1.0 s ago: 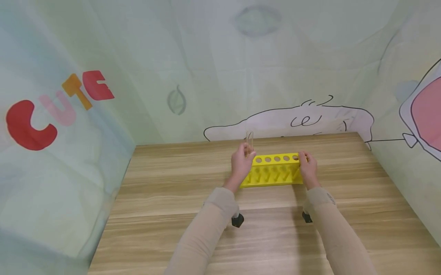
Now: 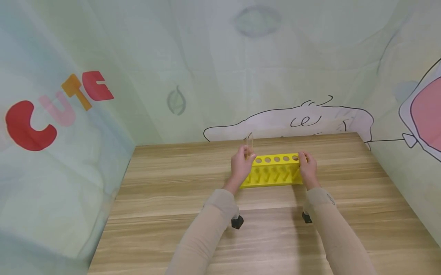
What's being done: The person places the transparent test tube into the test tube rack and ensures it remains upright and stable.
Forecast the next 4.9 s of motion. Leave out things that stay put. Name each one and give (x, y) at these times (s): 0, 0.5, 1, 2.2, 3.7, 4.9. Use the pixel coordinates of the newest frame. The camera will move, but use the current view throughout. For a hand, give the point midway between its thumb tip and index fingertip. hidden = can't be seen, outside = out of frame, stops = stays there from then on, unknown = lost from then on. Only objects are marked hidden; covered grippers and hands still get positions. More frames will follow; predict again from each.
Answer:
left hand: (245, 151) (245, 152) (245, 154) (245, 155) (235, 158) (224, 163)

